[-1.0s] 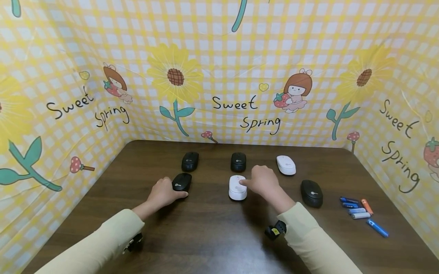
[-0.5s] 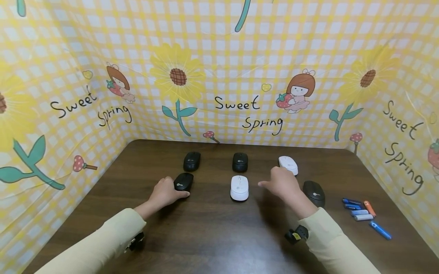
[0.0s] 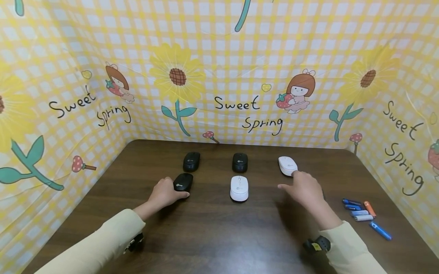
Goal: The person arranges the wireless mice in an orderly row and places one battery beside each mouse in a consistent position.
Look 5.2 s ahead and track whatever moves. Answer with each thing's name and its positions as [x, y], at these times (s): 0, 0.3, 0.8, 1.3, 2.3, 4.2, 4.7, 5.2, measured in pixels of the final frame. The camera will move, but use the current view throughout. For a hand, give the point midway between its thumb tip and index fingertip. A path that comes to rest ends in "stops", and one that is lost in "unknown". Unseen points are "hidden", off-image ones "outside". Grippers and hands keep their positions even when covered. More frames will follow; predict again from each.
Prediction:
black wireless mouse: [314, 194] [313, 193] [313, 193] [313, 193] [298, 192] [291, 193] stops
right hand: [277, 183] [290, 189] [304, 196] [303, 198] [290, 199] [283, 199] stops

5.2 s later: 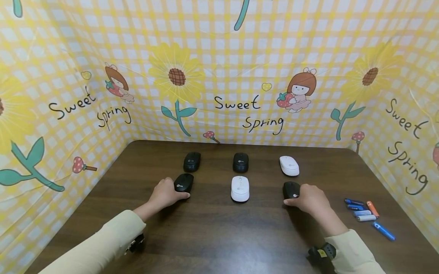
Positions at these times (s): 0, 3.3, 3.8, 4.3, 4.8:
orange battery: [372, 209] hidden hidden [357, 183] [320, 170]

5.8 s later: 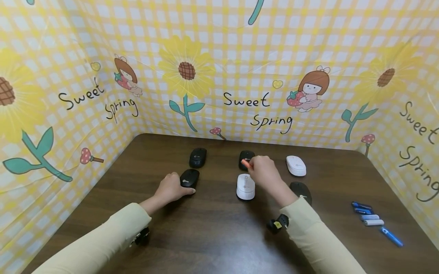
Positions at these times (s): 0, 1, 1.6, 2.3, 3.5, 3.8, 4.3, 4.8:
orange battery: [246, 164] [208, 168] [204, 168] stops
right hand: [241, 169] [206, 169] [201, 168] [198, 169] [198, 170] [197, 166] [205, 159] [219, 155]

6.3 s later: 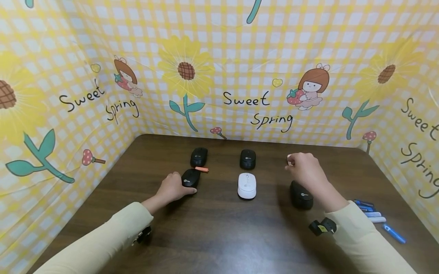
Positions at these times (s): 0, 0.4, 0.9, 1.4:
right hand: [279, 167] [290, 169] [307, 177] [328, 184]

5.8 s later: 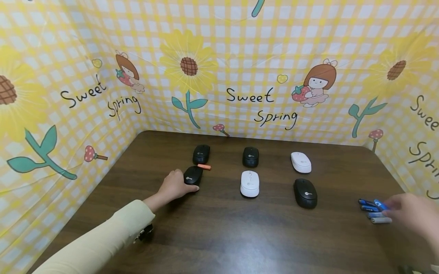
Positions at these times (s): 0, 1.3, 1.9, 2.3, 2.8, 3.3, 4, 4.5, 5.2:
blue battery: [381, 205] [321, 171] [294, 164] [278, 163] [263, 163] [257, 166] [254, 169] stops
right hand: [372, 207] [312, 174] [286, 166] [271, 165] [256, 165] [250, 167] stops

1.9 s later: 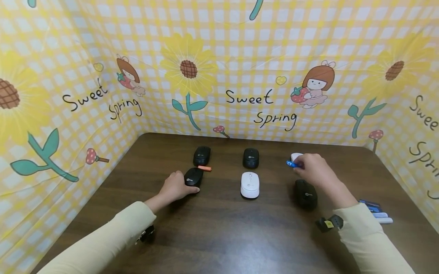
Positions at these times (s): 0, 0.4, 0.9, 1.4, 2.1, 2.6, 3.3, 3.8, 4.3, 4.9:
blue battery: [294, 164] [278, 164] [262, 164] [256, 167] [254, 170] stops
right hand: [285, 167] [271, 166] [255, 167] [250, 168] [249, 170] [248, 171] [248, 170] [250, 170] [254, 165] [267, 158]

